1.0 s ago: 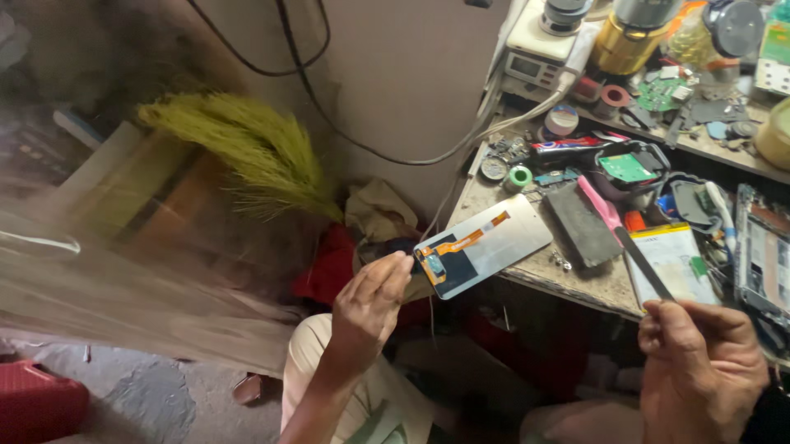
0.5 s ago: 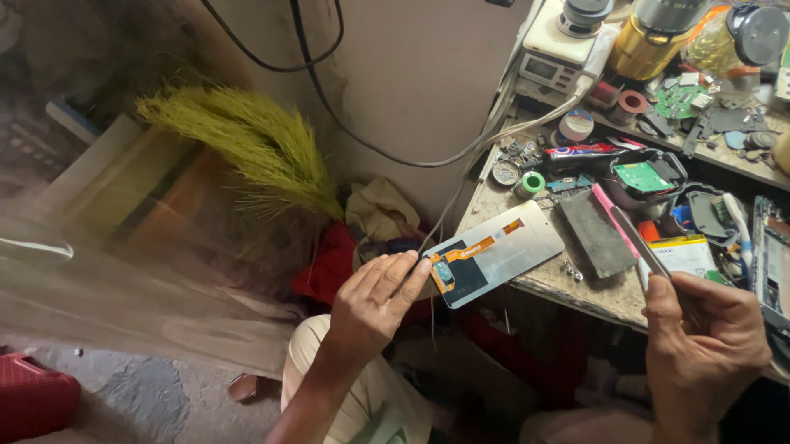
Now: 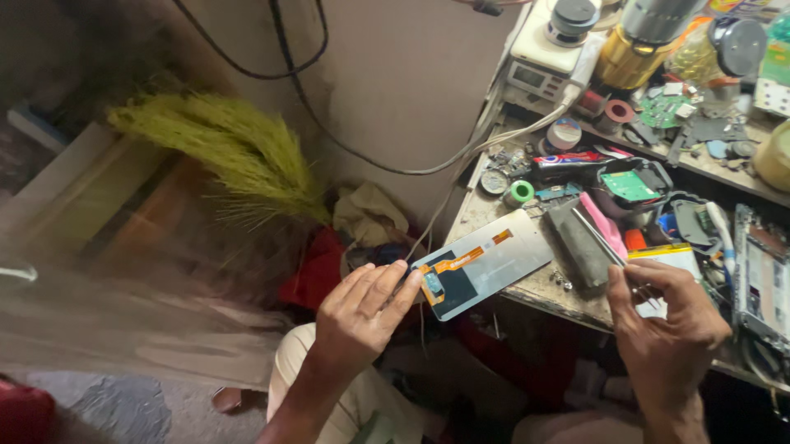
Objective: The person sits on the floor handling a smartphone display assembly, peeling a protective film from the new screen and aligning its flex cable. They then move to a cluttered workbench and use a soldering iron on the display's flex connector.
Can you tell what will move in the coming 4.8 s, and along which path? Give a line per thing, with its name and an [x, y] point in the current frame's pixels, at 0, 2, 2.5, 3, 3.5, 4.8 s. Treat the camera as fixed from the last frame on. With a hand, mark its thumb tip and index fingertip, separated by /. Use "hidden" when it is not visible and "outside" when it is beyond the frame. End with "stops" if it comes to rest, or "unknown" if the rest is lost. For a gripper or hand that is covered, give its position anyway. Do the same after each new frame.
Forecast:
blue-handled soldering iron: hidden hidden hidden hidden [514, 415] [496, 338]

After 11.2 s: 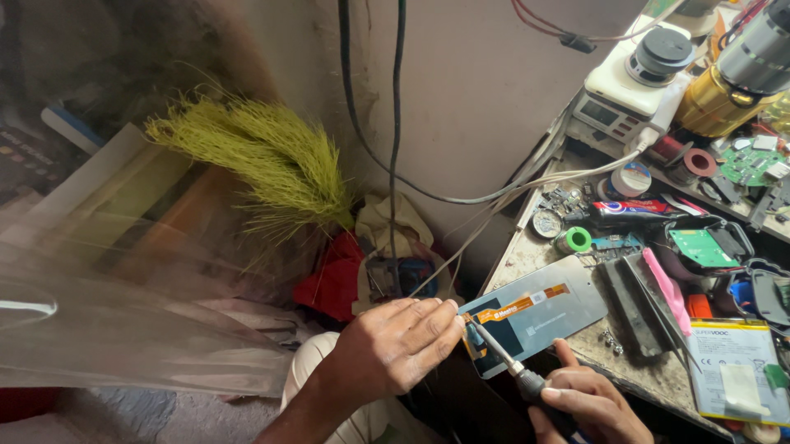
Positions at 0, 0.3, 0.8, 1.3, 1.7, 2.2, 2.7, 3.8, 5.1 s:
blue-handled soldering iron: [532, 386] [528, 387] [528, 386] [528, 385] [527, 385] [527, 385] [528, 387] [554, 391] [530, 385]
right hand: [534, 403]/[549, 390] [532, 404]/[545, 388] [531, 402]/[546, 387] [530, 399]/[546, 386] [529, 399]/[544, 385] [530, 398]/[545, 384] [531, 403]/[545, 388] [569, 406]/[583, 386] [536, 399]/[554, 390]

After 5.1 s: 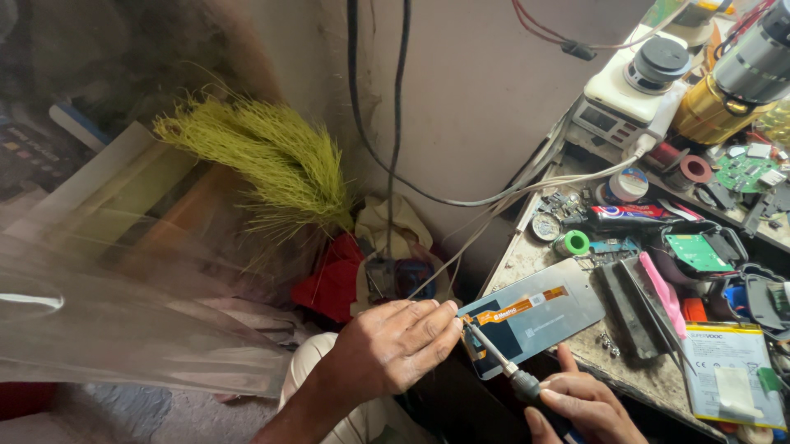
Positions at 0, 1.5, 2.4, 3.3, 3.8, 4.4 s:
blue-handled soldering iron: [527, 387] outside outside outside outside [368, 436]
left hand: [439, 346]/[454, 324] outside outside outside outside outside
right hand: [533, 401]/[551, 392] outside outside outside outside outside

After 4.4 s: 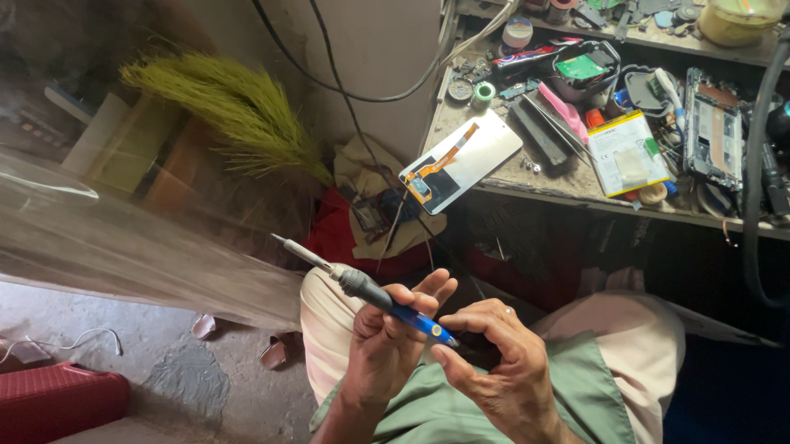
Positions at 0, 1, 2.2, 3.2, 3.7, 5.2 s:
blue-handled soldering iron: [368, 289] [387, 285] [562, 269] [496, 247] [491, 249] [518, 245]
phone display with orange flex cable: [460, 160] [460, 160] [473, 179] stops
left hand: [392, 322]/[409, 298] [408, 317]/[427, 294] [411, 215]/[424, 220] [420, 216]/[426, 226] [422, 214]/[427, 225] [425, 209]/[429, 224]
right hand: [437, 353]/[449, 325] [450, 344]/[458, 316] [580, 279]/[584, 246] [503, 257]/[512, 238] [496, 257]/[501, 242] [532, 252]/[536, 233]

